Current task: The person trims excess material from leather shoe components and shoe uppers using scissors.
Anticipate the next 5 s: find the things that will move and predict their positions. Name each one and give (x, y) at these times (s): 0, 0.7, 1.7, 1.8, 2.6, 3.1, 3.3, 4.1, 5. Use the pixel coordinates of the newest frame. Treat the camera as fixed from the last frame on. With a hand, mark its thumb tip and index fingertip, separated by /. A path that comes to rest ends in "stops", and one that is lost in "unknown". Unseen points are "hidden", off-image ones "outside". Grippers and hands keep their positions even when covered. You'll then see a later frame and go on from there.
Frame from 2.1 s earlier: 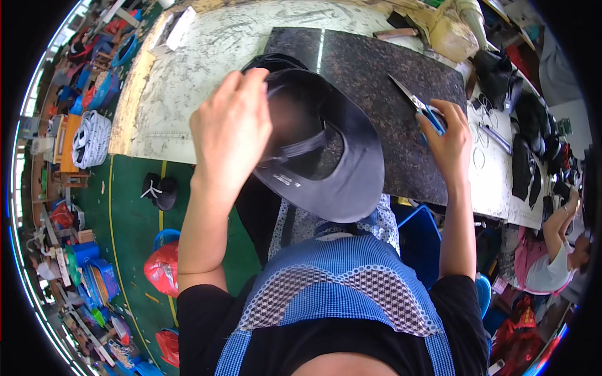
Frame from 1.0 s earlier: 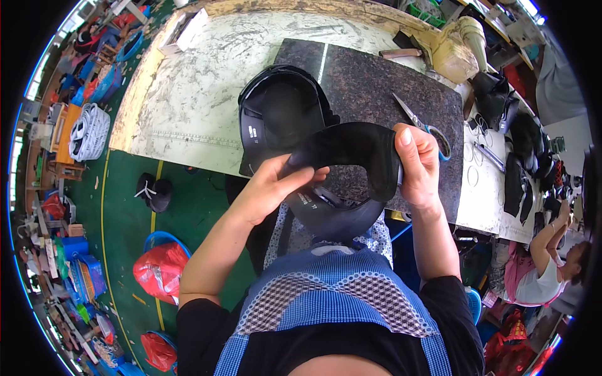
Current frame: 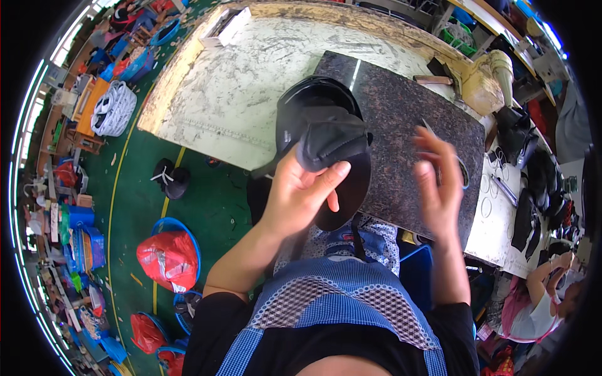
blue-handled scissors: (444, 150) (390, 166) (375, 172) (375, 171) (370, 163) (373, 172) (374, 175) (376, 186) (383, 198)
black leather shoe upper with strap: (325, 150) (306, 155) (302, 175) (302, 173) (310, 164) (315, 153) (317, 153) (263, 145) (246, 150)
left hand: (348, 166)/(347, 137) (321, 165)/(324, 139) (309, 172)/(311, 159) (311, 173)/(311, 162) (327, 168)/(325, 154) (342, 161)/(325, 150) (343, 158)/(328, 146) (335, 166)/(329, 156) (315, 171)/(317, 174)
right hand: (417, 160)/(421, 138) (383, 192)/(411, 157) (369, 191)/(401, 176) (368, 192)/(402, 177) (366, 187)/(398, 169) (363, 199)/(383, 193) (365, 203)/(380, 202) (374, 201)/(384, 214) (374, 220)/(390, 219)

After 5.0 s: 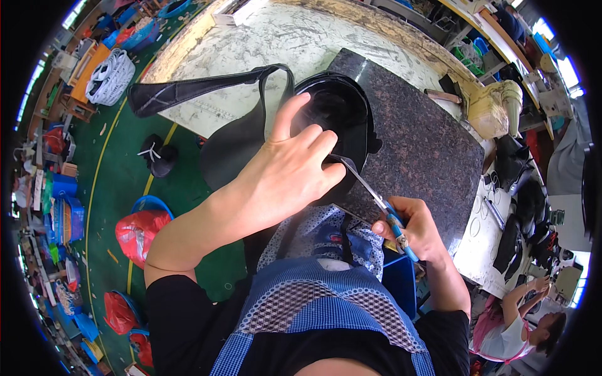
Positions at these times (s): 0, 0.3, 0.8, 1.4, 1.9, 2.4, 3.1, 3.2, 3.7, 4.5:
blue-handled scissors: (384, 207) (387, 202) (390, 203) (386, 210) (395, 212) (420, 137) (398, 180) (392, 195) (393, 199) (394, 210)
black leather shoe upper with strap: (246, 141) (241, 142) (248, 146) (252, 147) (253, 150) (340, 178) (305, 230) (305, 233) (308, 245) (294, 244)
left hand: (316, 172)/(318, 175) (321, 180)/(315, 183) (325, 189)/(316, 193) (330, 199)/(321, 200) (324, 202)/(328, 201) (335, 265)/(336, 250) (339, 177)/(339, 169) (338, 176)/(336, 168) (340, 176)/(342, 169) (343, 188)/(343, 177)
right hand: (370, 228)/(384, 227) (375, 226)/(400, 220) (383, 230)/(411, 217) (377, 237)/(397, 223) (384, 234)/(394, 229) (388, 153)/(377, 148) (379, 200)/(383, 198) (381, 217)/(388, 209) (395, 225)/(410, 211) (389, 231)/(400, 226)

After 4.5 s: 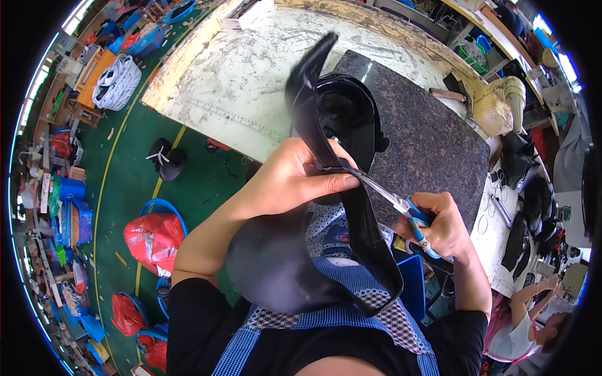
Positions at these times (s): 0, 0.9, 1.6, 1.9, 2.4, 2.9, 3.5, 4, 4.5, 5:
blue-handled scissors: (403, 207) (398, 203) (396, 194) (396, 196) (401, 206) (407, 219) (410, 213) (400, 209) (397, 213) (384, 216)
black leather shoe upper with strap: (306, 240) (300, 234) (308, 202) (316, 205) (325, 189) (314, 194) (313, 208) (316, 201) (312, 192) (302, 184)
left hand: (354, 184)/(353, 174) (358, 195)/(356, 173) (321, 177)/(344, 165) (326, 185)/(347, 170) (311, 138)/(350, 138) (331, 178)/(333, 156) (325, 198)/(319, 172) (329, 199)/(321, 179) (324, 208)/(322, 170) (313, 202)/(315, 155)
right hand: (398, 228)/(409, 223) (390, 228)/(399, 222) (397, 215)/(419, 196) (404, 214)/(421, 195) (389, 227)/(403, 222) (399, 247)/(398, 228) (412, 237)/(431, 223) (410, 229)/(426, 213) (409, 230)/(421, 216) (401, 233)/(414, 213)

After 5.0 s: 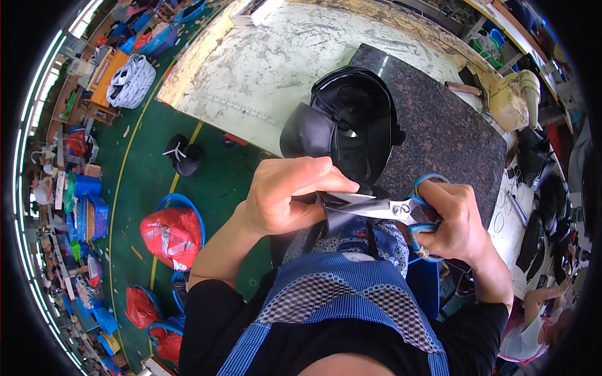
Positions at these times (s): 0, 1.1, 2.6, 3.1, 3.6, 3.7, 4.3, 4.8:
blue-handled scissors: (401, 210) (403, 79) (409, 141) (427, 117) (434, 59) (484, 76) (420, 129) (457, 149)
black leather shoe upper with strap: (318, 174) (252, 92) stops
stack of black leather shoe uppers: (353, 122) (353, 122) (358, 192) (357, 199) (300, 58) (318, 65) (377, 75) (377, 75)
black leather shoe upper with strap: hidden hidden (364, 94) (364, 94) (386, 113) (431, 119) (391, 199) (385, 217)
left hand: (329, 194)/(331, 144) (233, 67)/(244, 36) (351, 142)/(366, 118) (273, 197)/(326, 229) (349, 84)/(337, 90) (381, 73)/(358, 84) (386, 129)/(391, 111) (363, 160)/(372, 175)
right hand: (417, 227)/(430, 207) (389, 102)/(412, 101) (393, 166)/(410, 149) (413, 162)/(409, 156) (417, 78)/(432, 78) (462, 83)/(474, 88) (424, 164)/(439, 154) (427, 192)/(434, 181)

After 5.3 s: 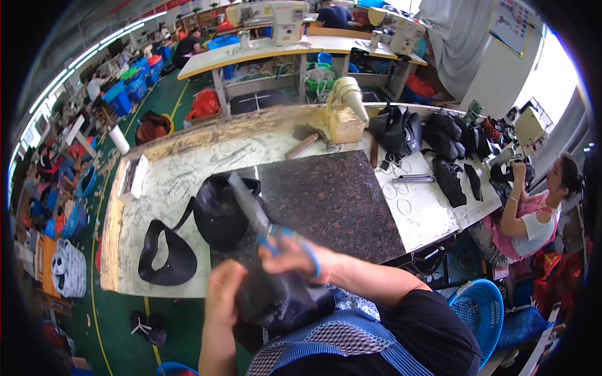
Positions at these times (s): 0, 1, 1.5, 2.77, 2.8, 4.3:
blue-handled scissors: (264, 228) (266, 225) (260, 231) (271, 251) (271, 252) (294, 267)
black leather shoe upper with strap: (280, 296) (201, 252) (207, 254) (232, 269) (232, 269) (234, 331)
left hand: (228, 262)/(237, 269) (213, 265)/(200, 242) (227, 274)/(209, 245) (224, 242)/(224, 239) (225, 242)/(224, 240) (236, 283)/(226, 276)
right hand: (267, 262)/(269, 249) (267, 246)/(269, 212) (273, 243)/(282, 221) (274, 269)/(280, 275) (272, 268)/(278, 274) (299, 289)/(316, 285)

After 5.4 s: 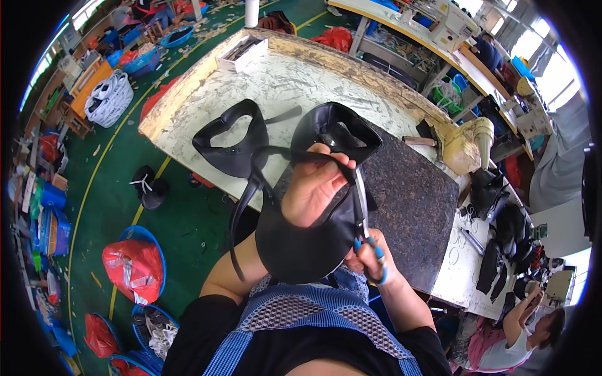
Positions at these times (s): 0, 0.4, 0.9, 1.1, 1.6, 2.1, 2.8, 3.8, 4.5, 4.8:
blue-handled scissors: (364, 226) (363, 223) (368, 232) (377, 241) (380, 243) (374, 241) (366, 241) (364, 222) (374, 245) (375, 246)
black leather shoe upper with strap: (301, 226) (284, 245) (275, 254) (276, 263) (276, 266) (279, 266) (284, 271) (278, 243) (276, 257) (275, 259)
left hand: (323, 168)/(330, 150) (328, 177)/(312, 170) (320, 186)/(291, 165) (321, 196)/(301, 174) (323, 207)/(309, 189) (329, 210)/(315, 194) (331, 219)/(320, 202) (315, 198)/(308, 184) (335, 197)/(325, 184) (333, 196)/(323, 183)
right hand: (366, 248)/(349, 256) (361, 240)/(344, 241) (368, 251)/(361, 260) (372, 260)/(371, 268) (372, 267)/(384, 267) (365, 266)/(375, 265) (359, 262)/(371, 268) (343, 259)/(354, 250) (370, 257)/(364, 263) (364, 257)/(364, 264)

